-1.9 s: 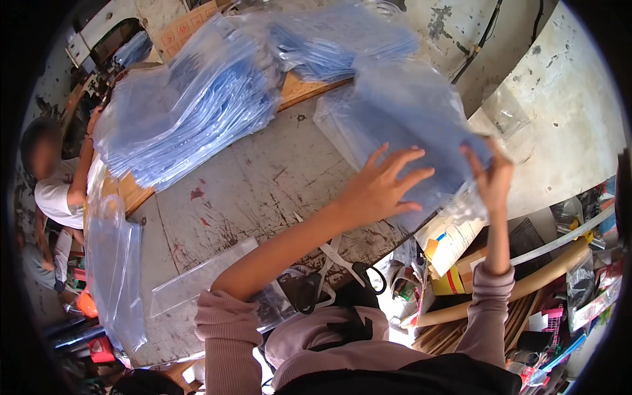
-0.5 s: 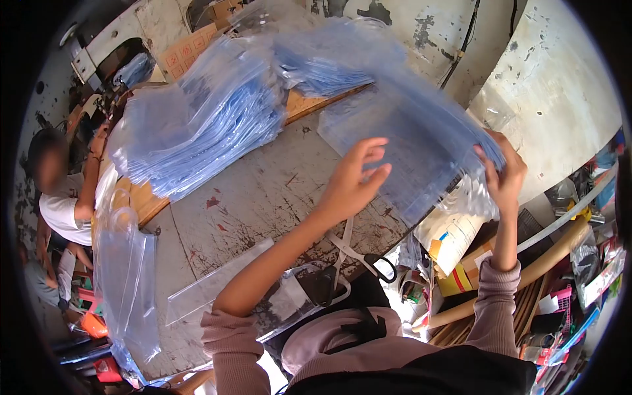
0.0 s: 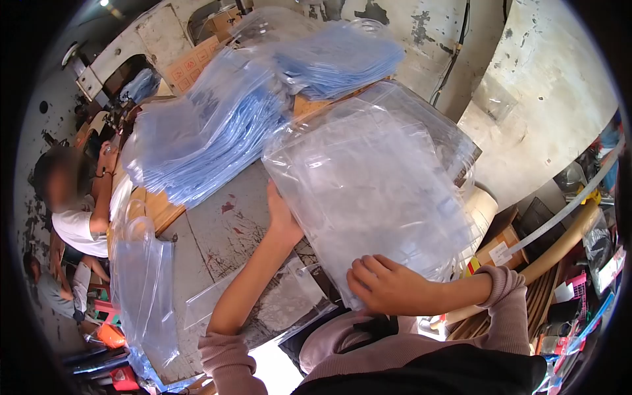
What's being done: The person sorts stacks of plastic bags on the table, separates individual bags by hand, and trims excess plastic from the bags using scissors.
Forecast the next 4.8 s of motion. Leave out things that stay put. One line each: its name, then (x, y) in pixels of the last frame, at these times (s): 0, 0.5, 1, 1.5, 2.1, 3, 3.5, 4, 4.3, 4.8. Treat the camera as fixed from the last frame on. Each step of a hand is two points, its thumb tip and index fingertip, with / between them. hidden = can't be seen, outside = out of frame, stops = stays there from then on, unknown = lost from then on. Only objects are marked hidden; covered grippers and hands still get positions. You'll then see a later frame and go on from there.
stack of clear plastic bags: (367, 202) (369, 200) (384, 159) (351, 132) (346, 200) (346, 196) (329, 187) (318, 137) (316, 131) (312, 134)
left hand: (270, 172)/(308, 169) (309, 174)/(326, 176) (314, 154)/(330, 151) (283, 44)/(273, 48) (300, 270)/(289, 256) (293, 226)/(269, 218) (269, 227)/(254, 215) (238, 211)/(212, 196) (239, 214)/(211, 197) (244, 213)/(228, 206)
right hand: (364, 299)/(356, 273) (417, 169)/(431, 167) (458, 132)/(457, 123) (459, 136)/(446, 130) (410, 213)/(401, 214) (380, 135)/(389, 133) (392, 142)/(389, 115) (433, 172)/(438, 137) (434, 180)/(441, 137) (416, 161)/(436, 128)

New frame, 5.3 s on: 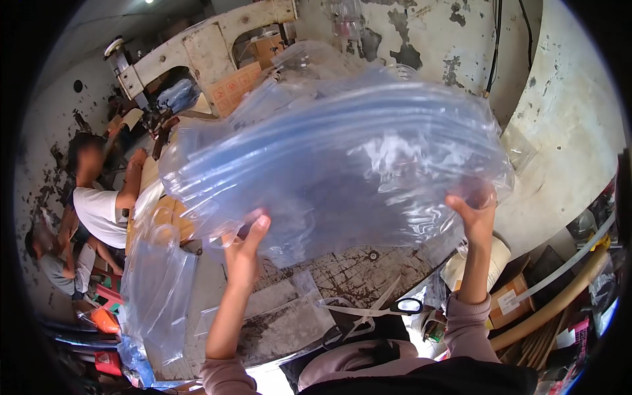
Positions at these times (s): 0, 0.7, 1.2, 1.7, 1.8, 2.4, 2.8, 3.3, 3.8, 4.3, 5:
stack of clear plastic bags: (341, 173) (347, 196) (344, 184) (348, 210) (352, 219) (349, 220) (350, 231) (348, 231) (350, 231) (349, 232) (349, 226)
left hand: (255, 218)/(243, 205) (268, 241)/(260, 224) (269, 230)/(258, 212) (268, 252)/(264, 233) (269, 250)/(265, 231) (270, 244)/(268, 228) (273, 242)/(271, 226) (275, 242)/(274, 228) (274, 244)/(274, 230) stops
right hand: (446, 198)/(464, 172) (487, 232)/(537, 141) (444, 227)/(453, 90) (455, 259)/(479, 198) (457, 257)/(466, 215) (469, 256)/(479, 230) (471, 257)/(481, 231) (470, 258)/(482, 230) (468, 260)/(481, 231) (466, 261)/(478, 231) (455, 261)/(467, 227)

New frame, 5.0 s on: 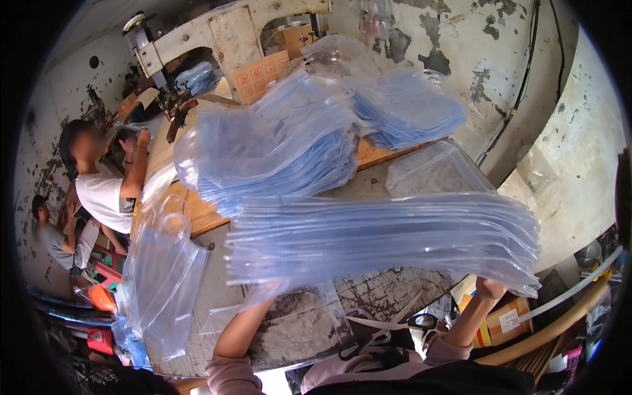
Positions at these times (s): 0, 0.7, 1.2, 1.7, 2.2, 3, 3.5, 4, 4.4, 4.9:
stack of clear plastic bags: (383, 240) (386, 219) (484, 204) (472, 228) (472, 234) (488, 195) (432, 60) (417, 95) (418, 94) (413, 97)
clear plastic bag with handles: (279, 324) (279, 324) (279, 324) (279, 324) (279, 324) (279, 324) (279, 324) (279, 324) (279, 324) (270, 338)
left hand: (305, 253)/(302, 239) (307, 244)/(290, 229) (431, 212)/(424, 207) (436, 224)/(424, 221) (437, 234)/(430, 229) (459, 201)/(449, 193) (398, 41)/(392, 43) (374, 87)/(369, 89) (453, 204)/(453, 177) (324, 367)/(321, 339)
right hand: (479, 283)/(494, 250) (455, 248)/(467, 236) (552, 197)/(547, 183) (539, 255)/(520, 238) (488, 273)/(493, 269) (501, 238)/(514, 231) (461, 81)/(472, 76) (432, 111)/(441, 118) (442, 110)/(437, 116) (478, 228)/(474, 219)

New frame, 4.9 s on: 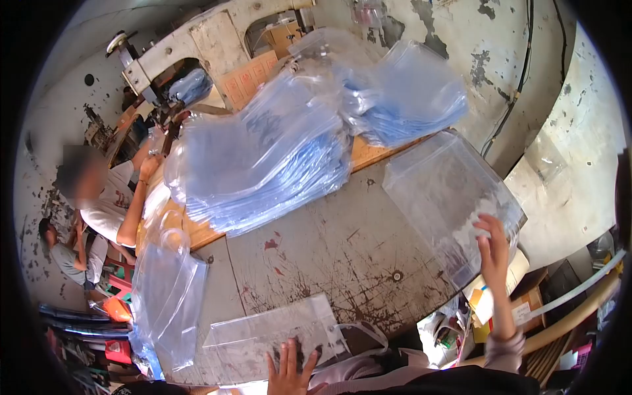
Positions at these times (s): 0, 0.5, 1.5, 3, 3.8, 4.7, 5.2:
left hand: (323, 376)/(319, 349) (301, 356)/(307, 346) (302, 358)/(308, 347) (306, 362)/(305, 348) (307, 359)/(305, 347) (316, 365)/(310, 347) (305, 359)/(309, 346)
right hand: (481, 234)/(477, 222) (431, 268)/(432, 271) (434, 268)/(434, 271) (436, 268)/(434, 274) (440, 271)/(436, 276) (440, 344)/(446, 345) (436, 348)/(435, 353)

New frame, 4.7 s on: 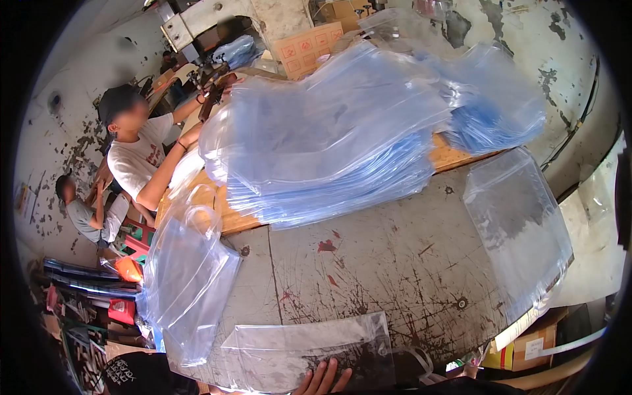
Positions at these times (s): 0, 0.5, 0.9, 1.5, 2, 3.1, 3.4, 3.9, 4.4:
black-handled scissors: hidden hidden (497, 354) hidden (509, 294) (488, 279) (487, 279) (489, 277) (489, 273)
clear plastic bag with handles: (311, 355) (310, 354) (316, 355) (340, 339) (343, 333) (355, 327) (354, 327) (353, 322) (348, 319)
left hand: (349, 384)/(348, 365) (340, 379)/(348, 366) (353, 384)/(353, 361) (363, 374)/(386, 334) (360, 367)/(388, 343) (376, 357)/(401, 342) outside/(358, 388) (353, 387)/(344, 373) (354, 391)/(339, 371)
right hand: (456, 364)/(461, 366) (451, 368)/(448, 372) (504, 356)/(503, 356) unknown

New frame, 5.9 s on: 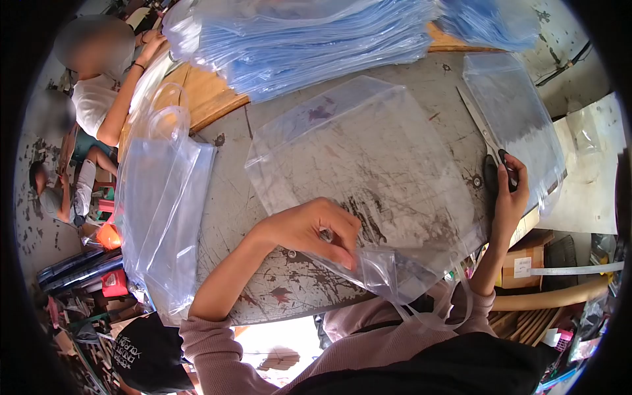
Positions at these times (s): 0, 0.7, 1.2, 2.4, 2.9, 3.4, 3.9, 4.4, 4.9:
clear plastic bag with handles: (363, 188) (383, 180) (404, 176) (410, 175) hidden (528, 127) (535, 137) stops
thin bunch of bluish plastic bags: hidden hidden hidden hidden hidden hidden outside outside (414, 254)
left hand: (347, 272)/(347, 263) (349, 269)/(346, 264) (345, 263)/(351, 263) (297, 192)/(314, 189) (193, 166)/(174, 137) (223, 178)/(199, 149) (332, 17)/outside outside (414, 307)/(363, 338)
right hand: (502, 166)/(506, 156) (500, 168)/(506, 160) (497, 168)/(508, 159) (429, 252)/(399, 240) unknown

